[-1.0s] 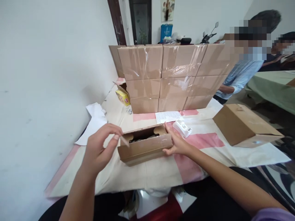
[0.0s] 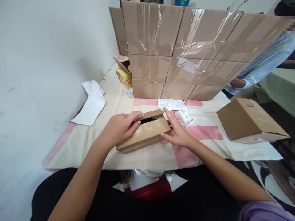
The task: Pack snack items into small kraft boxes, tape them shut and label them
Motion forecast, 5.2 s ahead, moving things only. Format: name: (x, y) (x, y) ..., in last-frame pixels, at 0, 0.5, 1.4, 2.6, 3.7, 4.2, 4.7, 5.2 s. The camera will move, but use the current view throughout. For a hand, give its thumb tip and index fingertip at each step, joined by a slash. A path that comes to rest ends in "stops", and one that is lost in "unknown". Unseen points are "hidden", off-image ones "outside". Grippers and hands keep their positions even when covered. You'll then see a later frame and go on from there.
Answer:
strip of clear tape: (142, 123) (140, 128) (139, 130) (130, 130) (137, 127) (138, 127) (139, 127) (126, 132)
left hand: (139, 121)/(142, 117) (140, 122)/(139, 125) (137, 129)/(136, 129) (122, 126)/(135, 124) (139, 128)/(144, 117) (139, 121)/(143, 113) (141, 124)/(143, 115) (139, 120)/(143, 114)
right hand: (161, 135)/(166, 108) (160, 136)/(155, 120) (161, 137)/(155, 120) (161, 137)/(155, 121) (161, 137)/(155, 121) (161, 137)/(155, 121) (177, 110)/(169, 105) (174, 105)/(170, 106)

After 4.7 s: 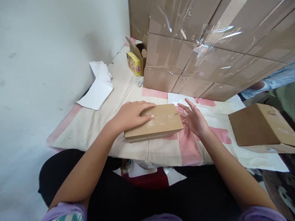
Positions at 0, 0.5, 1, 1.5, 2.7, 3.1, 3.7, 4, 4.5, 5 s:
small kraft box: (154, 122) (153, 123) (146, 122) stops
strip of clear tape: (151, 120) (136, 123) stops
white sheet of labels: (181, 99) (181, 101) (194, 119) (180, 127) (184, 127) (183, 128) (213, 114) (212, 111) (206, 104) (195, 104)
left hand: (154, 116)/(155, 107) (152, 112)/(156, 106) (182, 142)/(180, 126) (184, 146)/(178, 140) (183, 147)/(186, 141) (179, 145)/(182, 149) (180, 158)/(178, 159) (174, 156)/(172, 157) stops
right hand: (193, 107)/(184, 100) (188, 102)/(183, 101) (206, 133)/(216, 129) (187, 146)/(195, 137) (190, 144)/(202, 139) (192, 141)/(202, 136) (216, 120)/(219, 117) (216, 117)/(217, 114) (216, 110)/(216, 106) (209, 108)/(207, 106)

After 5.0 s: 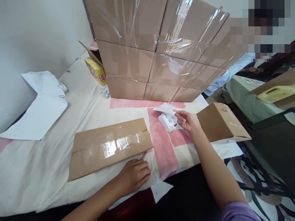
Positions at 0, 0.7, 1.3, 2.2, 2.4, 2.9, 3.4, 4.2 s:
small kraft box: (111, 149) (111, 149) (111, 149) (111, 149) (111, 149) (111, 149) (112, 152) (115, 153)
white sheet of labels: (166, 109) (165, 107) (159, 108) stops
small white label sticker: hidden hidden hidden (151, 172) (150, 168) (158, 146) (144, 157) (136, 162)
left hand: (150, 175)/(149, 176) (150, 175)/(149, 177) (151, 177)/(150, 176) (148, 173)/(147, 171) (144, 171)/(143, 168) (126, 167)/(133, 159) (102, 138)/(103, 127) (105, 140)/(108, 128)
right hand: (178, 112)/(176, 111) (173, 111)/(171, 110) (163, 112)/(161, 111) (159, 144)/(158, 147) (151, 174)/(148, 167) (160, 148)/(158, 152) (146, 164)/(148, 163) (139, 165)/(137, 165)

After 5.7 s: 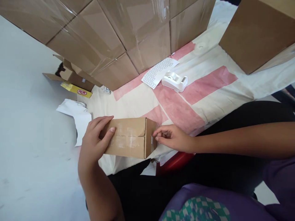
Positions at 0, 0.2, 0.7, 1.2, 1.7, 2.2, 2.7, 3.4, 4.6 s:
right hand: (156, 140)/(153, 138) (157, 145)/(156, 142) (157, 143)/(153, 133) (160, 142)/(155, 137) (158, 142)/(170, 145) (159, 143)/(168, 145) (160, 142)/(166, 142) (153, 135)/(153, 135) (154, 136)/(153, 138)

